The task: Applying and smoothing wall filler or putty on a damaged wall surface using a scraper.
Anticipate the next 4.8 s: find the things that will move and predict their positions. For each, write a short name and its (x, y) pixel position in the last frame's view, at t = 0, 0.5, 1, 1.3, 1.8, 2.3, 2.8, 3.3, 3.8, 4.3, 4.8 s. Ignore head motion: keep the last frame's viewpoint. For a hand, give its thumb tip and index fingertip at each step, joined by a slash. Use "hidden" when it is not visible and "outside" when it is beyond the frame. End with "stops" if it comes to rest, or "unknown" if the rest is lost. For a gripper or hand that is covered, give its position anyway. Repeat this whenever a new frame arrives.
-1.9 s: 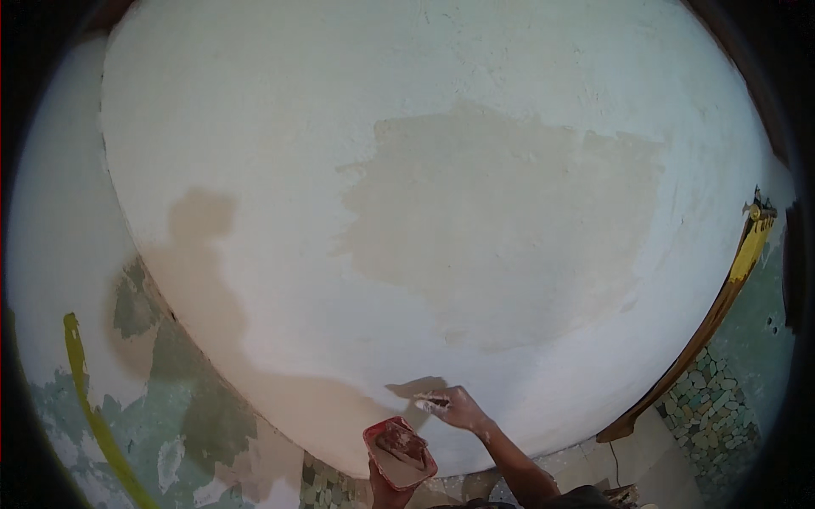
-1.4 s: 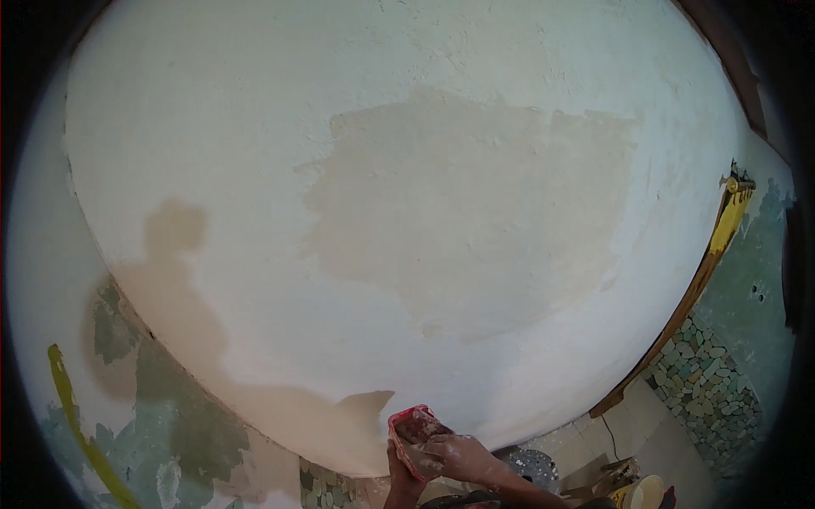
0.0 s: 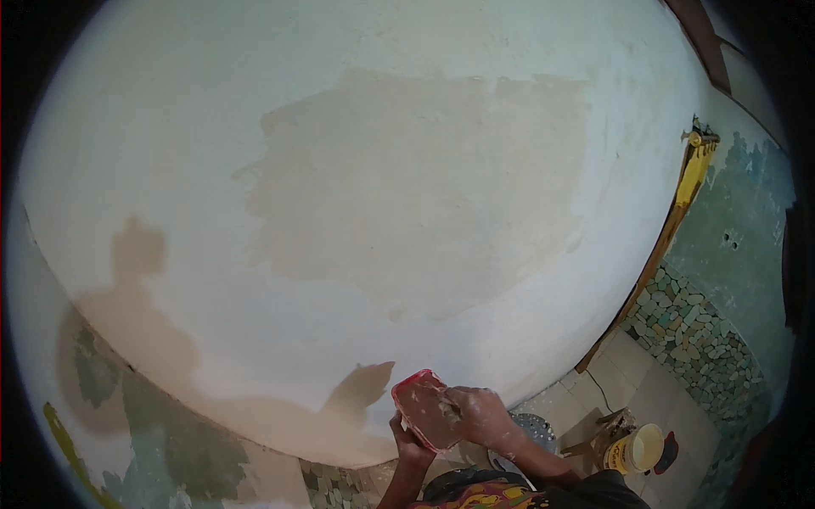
red plastic putty tub: (425, 411) (432, 406) (428, 400) (424, 404) (423, 399) (420, 416) (412, 429) (416, 427) (396, 440) (400, 440) (408, 442)
flat red putty scraper: (433, 410) (437, 400) (463, 384) (461, 388) (525, 183) (423, 128) (433, 82) (437, 37) (446, 32) (378, 109) (323, 183)
left hand: (396, 410)/(423, 394) (405, 402)/(432, 392) (397, 398)/(429, 381) (395, 402)/(428, 382) (389, 400)/(423, 387) (392, 420)/(423, 404) (387, 430)/(409, 415) (391, 429)/(409, 414) (372, 443)/(394, 428) (372, 443)/(395, 427) (384, 443)/(406, 427)
right hand: (445, 414)/(443, 401) (435, 422)/(441, 416) (469, 391)/(467, 391) (475, 389)/(470, 388) (515, 222)/(510, 191) (452, 151)/(432, 124) (460, 108)/(439, 84) (463, 51)/(440, 35) (438, 48)/(424, 36) (403, 128)/(377, 104) (355, 194)/(331, 165)

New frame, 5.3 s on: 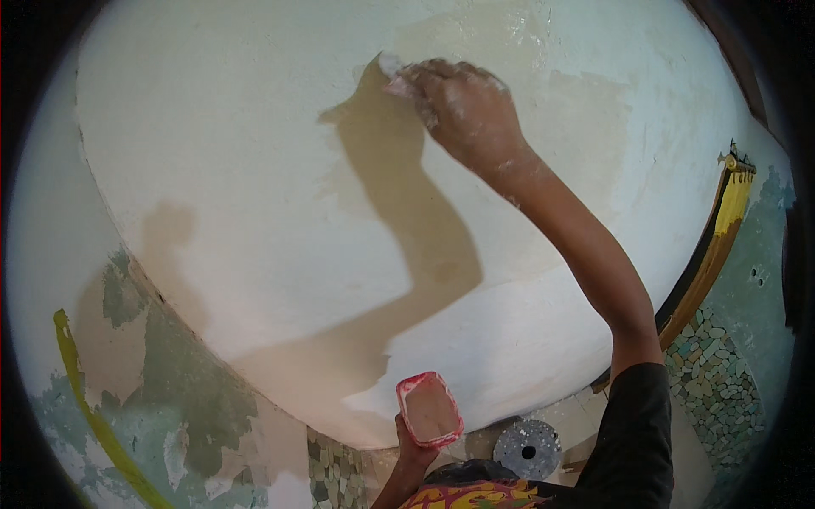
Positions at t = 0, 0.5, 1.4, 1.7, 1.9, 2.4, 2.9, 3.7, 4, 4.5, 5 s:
red plastic putty tub: (429, 410) (440, 410) (444, 416) (441, 415) (443, 415) (440, 413) (440, 416) stops
flat red putty scraper: (400, 75) (373, 76) (366, 79) (378, 137) (383, 105) (348, 112) (387, 134) (389, 54) (357, 145) (372, 184) (541, 41)
left hand: (404, 407)/(427, 394) (416, 406)/(437, 391) (415, 415)/(439, 402) (415, 415)/(440, 400) (416, 413)/(440, 397) (414, 410)/(439, 396) (413, 412)/(439, 397) (413, 423)/(439, 406) (408, 421)/(434, 404) (407, 422)/(433, 408) (415, 417)/(437, 405)
right hand: (431, 86)/(420, 68) (405, 95)/(389, 77) (387, 90)/(374, 83) (406, 146)/(380, 132) (414, 109)/(394, 97) (380, 113)/(366, 107) (406, 137)/(389, 122) (405, 74)/(399, 58) (380, 155)/(360, 146) (393, 196)/(385, 178) (553, 55)/(540, 38)

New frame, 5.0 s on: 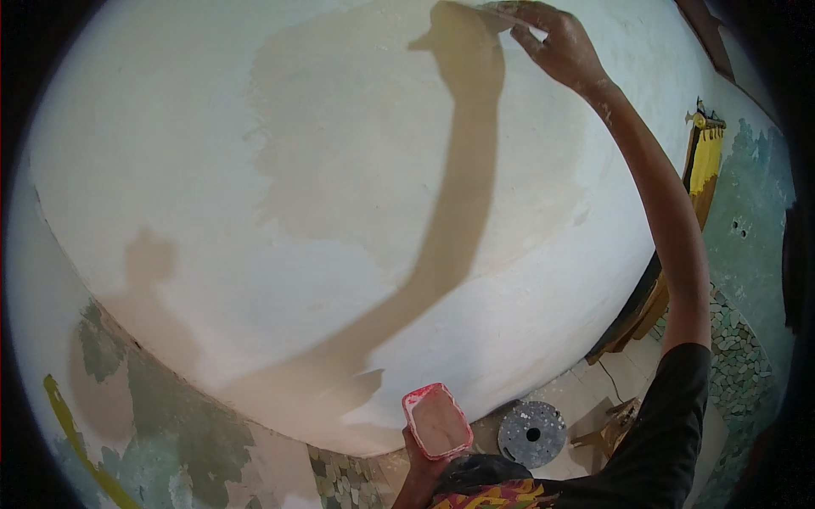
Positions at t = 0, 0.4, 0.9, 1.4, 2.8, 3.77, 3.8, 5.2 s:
red plastic putty tub: (437, 422) (453, 405) (463, 395) (484, 356) (485, 349) (478, 358) (472, 365) (449, 386)
flat red putty scraper: (497, 15) (495, 83) (511, 98) (537, 311) (526, 311) (498, 94) (506, 92) (539, 12)
left hand: (412, 423)/(432, 408) (427, 402)/(451, 387) (437, 393)/(459, 379) (449, 350)/(475, 335) (457, 345)/(486, 332) (450, 353)/(484, 341) (444, 363)/(477, 350) (427, 387)/(452, 375)
right hand: (511, 28)/(495, 13) (521, 89)/(503, 75) (531, 119)/(514, 87) (546, 311)/(541, 302) (543, 316)/(532, 302) (527, 110)/(510, 84) (536, 109)/(520, 84) (541, 20)/(531, 8)

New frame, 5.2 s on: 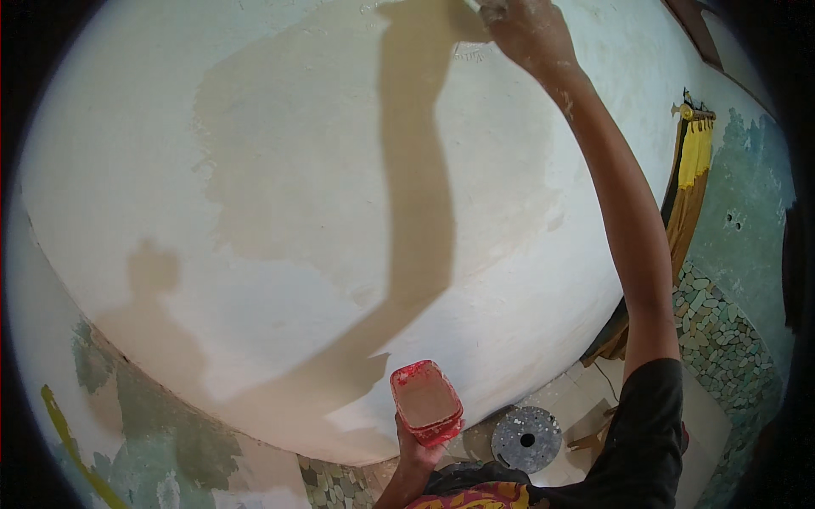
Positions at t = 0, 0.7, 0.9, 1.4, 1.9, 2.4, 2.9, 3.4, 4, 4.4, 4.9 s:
red plastic putty tub: (427, 402) (431, 400) (432, 401) (432, 405) (453, 403) (455, 405) (463, 404) (467, 404) (469, 401) (458, 403) (464, 407)
flat red putty scraper: (489, 9) outside (345, 69) (525, 1) (503, 91) (449, 36) (504, 10) (523, 26) (500, 29) (534, 78) (555, 19)
left hand: (405, 403)/(430, 391) (402, 404)/(430, 389) (404, 402)/(431, 388) (405, 404)/(428, 391) (427, 399)/(453, 390) (428, 401)/(456, 386) (432, 401)/(459, 389) (438, 401)/(463, 387) (444, 395)/(472, 382) (434, 397)/(456, 385) (435, 403)/(459, 391)
right hand: (491, 16)/(481, 6) outside (367, 83)/(357, 68) (512, 2)/outside (510, 108)/(499, 84) (450, 37)/(449, 30) (497, 7)/(493, 5) (513, 25)/(507, 13) (517, 46)/(505, 24) (545, 97)/(534, 76) (532, 18)/(536, 23)

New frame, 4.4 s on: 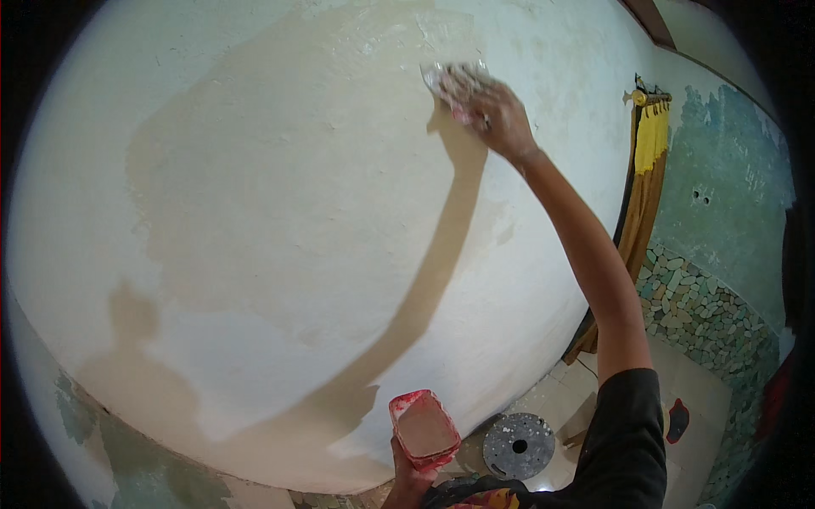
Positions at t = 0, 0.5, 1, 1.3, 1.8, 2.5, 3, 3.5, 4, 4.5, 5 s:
red plastic putty tub: (424, 429) (431, 433) (430, 432) (422, 431) (407, 436) (398, 432) (399, 436) (398, 435) (394, 439) stops
flat red putty scraper: (455, 89) (473, 21) (500, 35) (346, 104) (473, 142) (444, 154) (449, 119) (443, 142) (425, 137) (482, 147) (447, 45)
left hand: (398, 426)/(420, 411) (400, 432)/(424, 417) (401, 429)/(428, 414) (403, 426)/(428, 414) (388, 434)/(409, 426) (378, 428)/(399, 419) (377, 434)/(398, 424) (381, 432)/(402, 424) (376, 437)/(394, 428) stops
right hand: (469, 106)/(453, 87) (447, 24)/(454, 29) (476, 32)/(470, 19) (372, 109)/(367, 94) (470, 166)/(469, 142) (458, 162)/(451, 142) (459, 119)/(453, 109) (457, 152)/(447, 135) (450, 144)/(435, 126) (495, 155)/(476, 137) (489, 56)/(461, 46)

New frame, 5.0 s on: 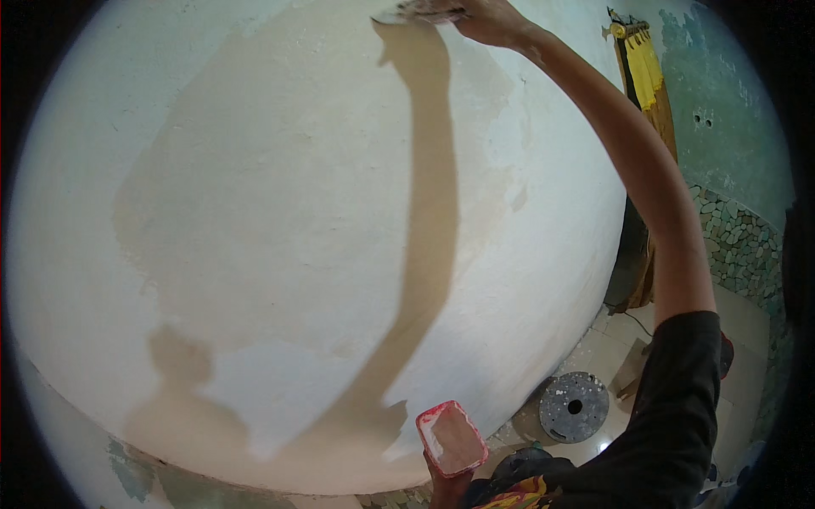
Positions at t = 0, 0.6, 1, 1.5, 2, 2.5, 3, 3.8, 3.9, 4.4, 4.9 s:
red plastic putty tub: (451, 439) (458, 434) (459, 438) (459, 437) (463, 429) (468, 428) (469, 399) (465, 426) (462, 427) (463, 419) (459, 435)
flat red putty scraper: (415, 13) (458, 45) (452, 113) (481, 59) (529, 160) (462, 215) (519, 359) (539, 100) (508, 74) (504, 213) (488, 96)
left hand: (431, 434)/(449, 418) (434, 431)/(455, 416) (435, 436)/(454, 421) (433, 437)/(453, 421) (440, 427)/(457, 414) (444, 423)/(461, 408) (430, 397)/(454, 377) (431, 428)/(452, 411) (430, 431)/(450, 414) (432, 419)/(454, 402) (428, 434)/(450, 419)
right hand: (464, 13)/(431, 9) (485, 58)/(456, 51) (479, 110)/(449, 113) (497, 71)/(473, 56) (537, 169)/(517, 154) (490, 218)/(471, 205) (527, 367)/(522, 352) (537, 126)/(536, 97) (513, 91)/(506, 67) (530, 221)/(505, 203) (505, 121)/(493, 91)

